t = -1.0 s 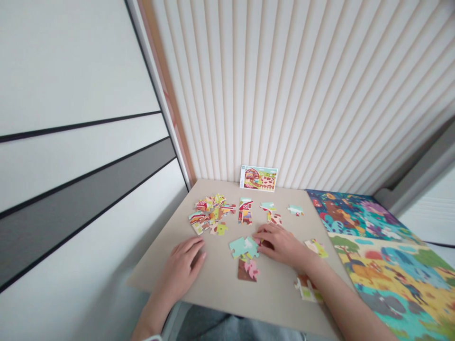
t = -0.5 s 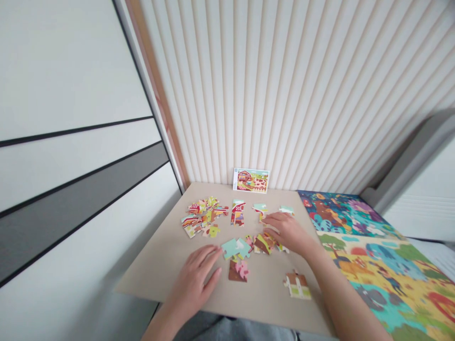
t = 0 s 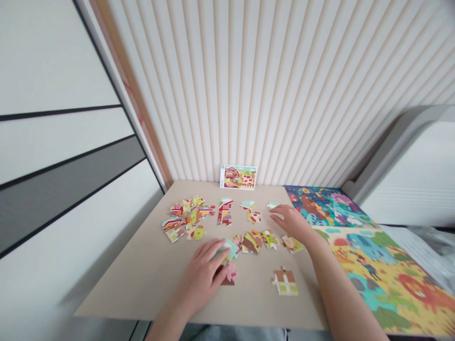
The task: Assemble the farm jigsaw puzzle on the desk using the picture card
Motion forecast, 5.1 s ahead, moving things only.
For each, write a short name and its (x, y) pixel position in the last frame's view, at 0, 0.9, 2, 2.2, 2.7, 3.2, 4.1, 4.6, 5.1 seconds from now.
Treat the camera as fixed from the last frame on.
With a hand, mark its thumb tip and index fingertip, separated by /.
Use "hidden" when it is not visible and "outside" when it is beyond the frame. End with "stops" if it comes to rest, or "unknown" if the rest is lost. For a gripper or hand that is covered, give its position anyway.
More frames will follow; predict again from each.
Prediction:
brown and yellow-green puzzle piece: (251, 242) (254, 236) (280, 221) stops
yellow-green puzzle piece with white patch: (292, 243) (292, 243) (292, 243) (292, 243) (288, 239) (284, 236) (224, 234) stops
pink pig puzzle piece: (237, 242) (237, 242) (237, 242) (237, 242) (237, 242) (237, 242) (237, 242) (237, 242) (237, 254)
left hand: (226, 266)/(233, 250) (216, 258)/(220, 250) (213, 256)/(215, 256) (212, 256)/(214, 257) (213, 256)/(214, 257) (213, 257)/(215, 257) (222, 261)/(223, 241) stops
right hand: (273, 215)/(269, 214) (263, 236)/(261, 232) (290, 241)/(291, 232) (291, 247)/(289, 236) (288, 248)/(289, 236) (286, 233)/(293, 236) (229, 232)/(226, 226) (234, 241)/(232, 241) (236, 254)/(236, 253)

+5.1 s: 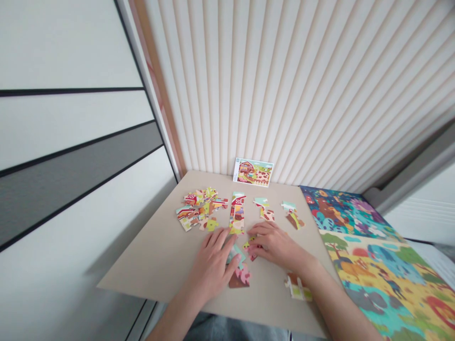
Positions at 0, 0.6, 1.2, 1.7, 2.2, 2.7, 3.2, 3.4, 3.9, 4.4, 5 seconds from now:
mint sky puzzle section: (236, 255) (236, 255) (236, 255) (236, 255) (232, 259) (212, 252) (191, 254) stops
brown corner puzzle piece with pig: (240, 277) (240, 277) (240, 277) (240, 277) (240, 277) (240, 277) (239, 259) (237, 245) stops
pink pig puzzle piece: (251, 251) hidden hidden (254, 245) (254, 246) (262, 241) (262, 239) (263, 241) hidden hidden (264, 240)
left hand: (237, 256)/(240, 237) (237, 256)/(240, 238) (236, 256)/(239, 237) (235, 256)/(238, 236) (236, 263)/(237, 249) (217, 259)/(223, 246) (236, 268)/(238, 255) (235, 254)/(237, 242) (235, 253)/(237, 243) (234, 250)/(238, 242) (230, 247)/(238, 236)
right hand: (250, 251)/(249, 249) (244, 245)/(236, 235) (239, 238)/(232, 223) (254, 226)/(245, 217) (259, 256)/(251, 237) (266, 250)/(262, 234) (260, 248)/(255, 234) (258, 250)/(251, 236) (249, 254)/(241, 247) (247, 251)/(240, 247) (272, 231)/(264, 226)

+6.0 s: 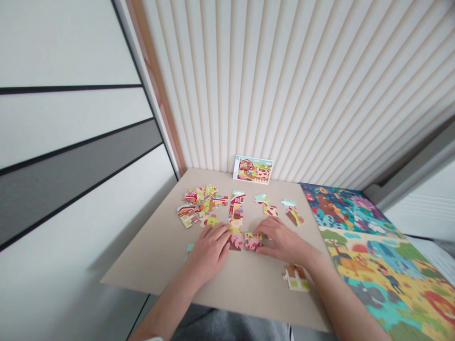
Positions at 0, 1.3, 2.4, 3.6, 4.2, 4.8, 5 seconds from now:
yellow-green puzzle piece with white patch: (235, 224) (235, 224) (235, 232) (232, 235) stops
brown corner puzzle piece with pig: (236, 242) (235, 240) (235, 257) (231, 254) stops
pink pig puzzle piece: (253, 242) (249, 244) (249, 258) stops
lime green patterned puzzle piece: (289, 234) (289, 234) (289, 234) (289, 234) (289, 234) (291, 226) (293, 223)
left hand: (227, 243)/(236, 232) (238, 260)/(246, 243) (236, 264)/(245, 247) (222, 199)/(226, 197) (235, 215)/(239, 215) (231, 212)/(237, 209) (223, 225)/(228, 220)
right hand: (257, 251)/(252, 237) (282, 243)/(273, 242) (306, 262)/(296, 252) (302, 197)/(297, 194) (297, 219)/(296, 214) (292, 231)/(288, 220) (287, 227)/(284, 216)

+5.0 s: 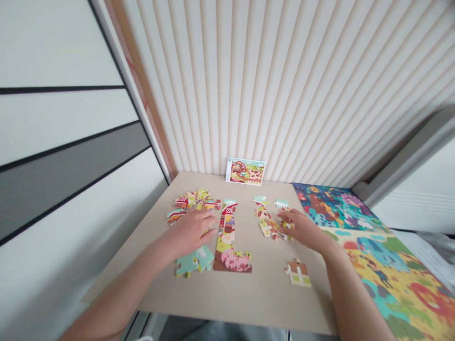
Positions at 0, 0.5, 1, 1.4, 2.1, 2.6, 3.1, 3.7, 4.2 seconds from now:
red barn roof puzzle piece: (176, 215) (176, 215) (176, 215) (176, 215) (178, 217) (176, 217) (177, 217) (184, 218) (244, 208)
fence and cow puzzle piece: (268, 227) (268, 227) (267, 227) (267, 229) (274, 232) stops
left hand: (215, 231)/(221, 225) (207, 264)/(215, 251) (205, 265)/(212, 251) (205, 266)/(210, 255) (180, 225)/(179, 214) (176, 223)/(170, 209) (175, 223)/(175, 211) (182, 226)/(183, 209) (239, 215)/(243, 201)
right hand: (281, 229)/(277, 218) (282, 235)/(277, 225) (270, 232)/(268, 224) (272, 233)/(270, 225) (283, 229)/(285, 230) (282, 230)/(285, 231) (282, 231)/(285, 232) (276, 221)/(276, 224) (249, 207)/(248, 206)

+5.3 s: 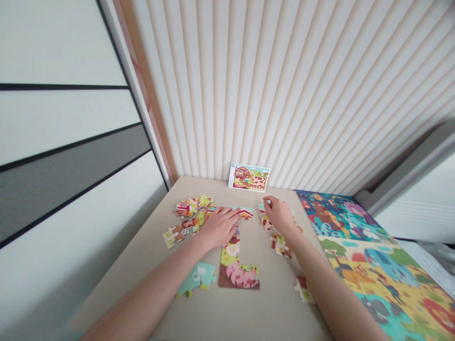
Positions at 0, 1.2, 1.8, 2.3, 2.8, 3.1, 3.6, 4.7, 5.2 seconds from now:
sky and green puzzle piece: (262, 206) (257, 214) stops
pale blue cloud puzzle piece: (288, 213) (288, 213) (288, 213) (288, 213) (288, 213) (285, 214) (285, 211) (271, 215) (272, 216)
spotted cow puzzle piece: (267, 223) (267, 223) (267, 223) (263, 233) (263, 242) stops
left hand: (237, 226)/(245, 218) (236, 225)/(244, 219) (237, 224)/(244, 219) (230, 224)/(235, 223) (230, 226)/(233, 224) (230, 225)/(233, 224) (230, 226)/(233, 224) (230, 226)/(234, 225) (227, 239)/(233, 224)
right hand: (266, 204)/(263, 201) (258, 218)/(253, 214) (261, 217)/(253, 212) (274, 231)/(267, 227) (277, 229)/(272, 228) (287, 219)/(286, 211) (288, 217)/(284, 206) (274, 217)/(267, 216) (305, 212)/(297, 208)

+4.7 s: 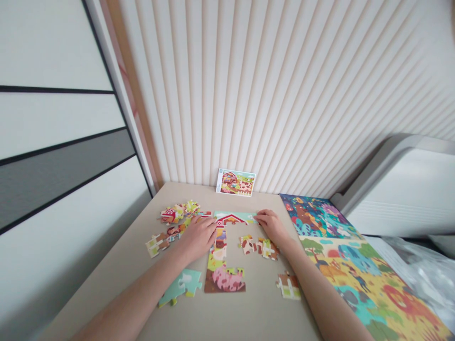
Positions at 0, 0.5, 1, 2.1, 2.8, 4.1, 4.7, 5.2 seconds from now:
brown and yellow-green puzzle piece: (278, 241) (278, 241) (278, 240) (273, 230) (273, 230) (281, 252) stops
brown corner puzzle piece with pig: (216, 279) (216, 279) (219, 278) (221, 270) stops
pink pig puzzle piece: (236, 280) (236, 280) (238, 277) (239, 270) stops
lime green patterned puzzle piece: hidden (275, 230) (275, 230) (283, 220) (281, 220) (267, 227) (261, 224) (262, 223)
left hand: (217, 230)/(221, 230) (214, 243)/(220, 229) (214, 252)/(220, 226) (215, 246)/(223, 228) stops
right hand: (260, 219)/(253, 219) (287, 214)/(280, 210) (275, 237)/(275, 229) (293, 216)/(291, 215) (275, 237)/(277, 235) (269, 234)/(268, 222) (264, 231)/(267, 223) (265, 228)/(267, 219)

